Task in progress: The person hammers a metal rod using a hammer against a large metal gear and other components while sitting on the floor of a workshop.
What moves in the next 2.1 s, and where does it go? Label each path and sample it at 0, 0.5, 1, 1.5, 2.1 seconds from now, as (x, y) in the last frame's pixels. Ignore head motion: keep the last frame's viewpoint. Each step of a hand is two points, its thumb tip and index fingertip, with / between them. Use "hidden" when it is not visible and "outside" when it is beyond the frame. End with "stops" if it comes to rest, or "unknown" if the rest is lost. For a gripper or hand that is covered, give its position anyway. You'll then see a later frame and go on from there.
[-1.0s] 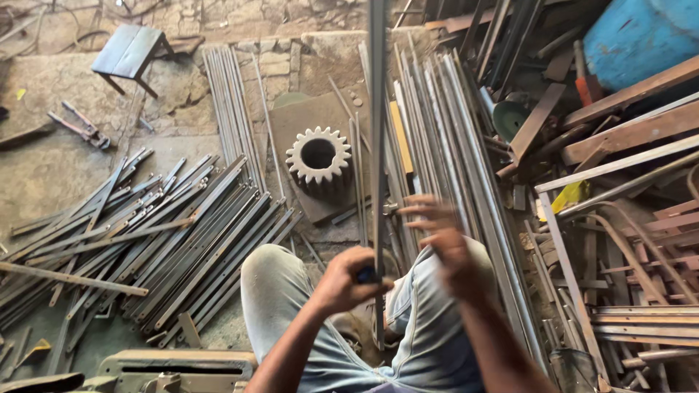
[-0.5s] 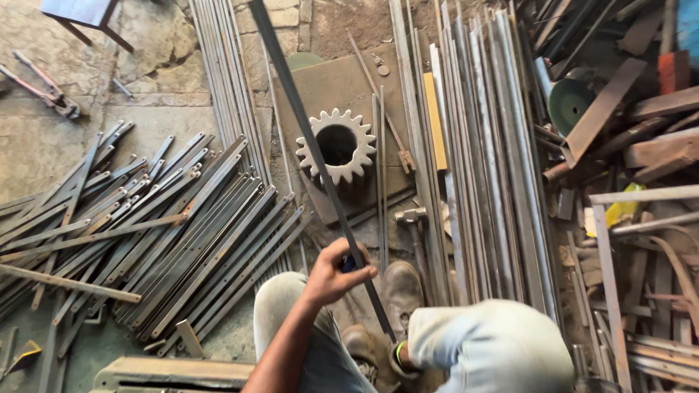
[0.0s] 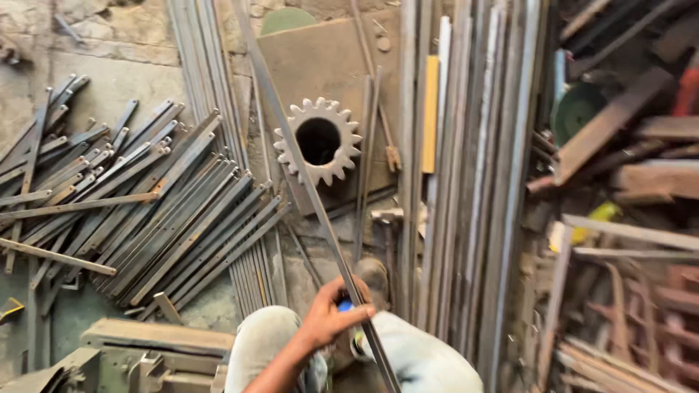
long flat metal rod: (319, 210) (334, 302) (119, 348) outside outside
blue tape measure: (346, 305) (314, 376) outside outside outside
left hand: (369, 310)/(363, 296) (348, 340)/(350, 337) (121, 300)/(152, 315) outside outside
right hand: (426, 335)/(429, 340) outside outside outside (609, 26)/(578, 77)

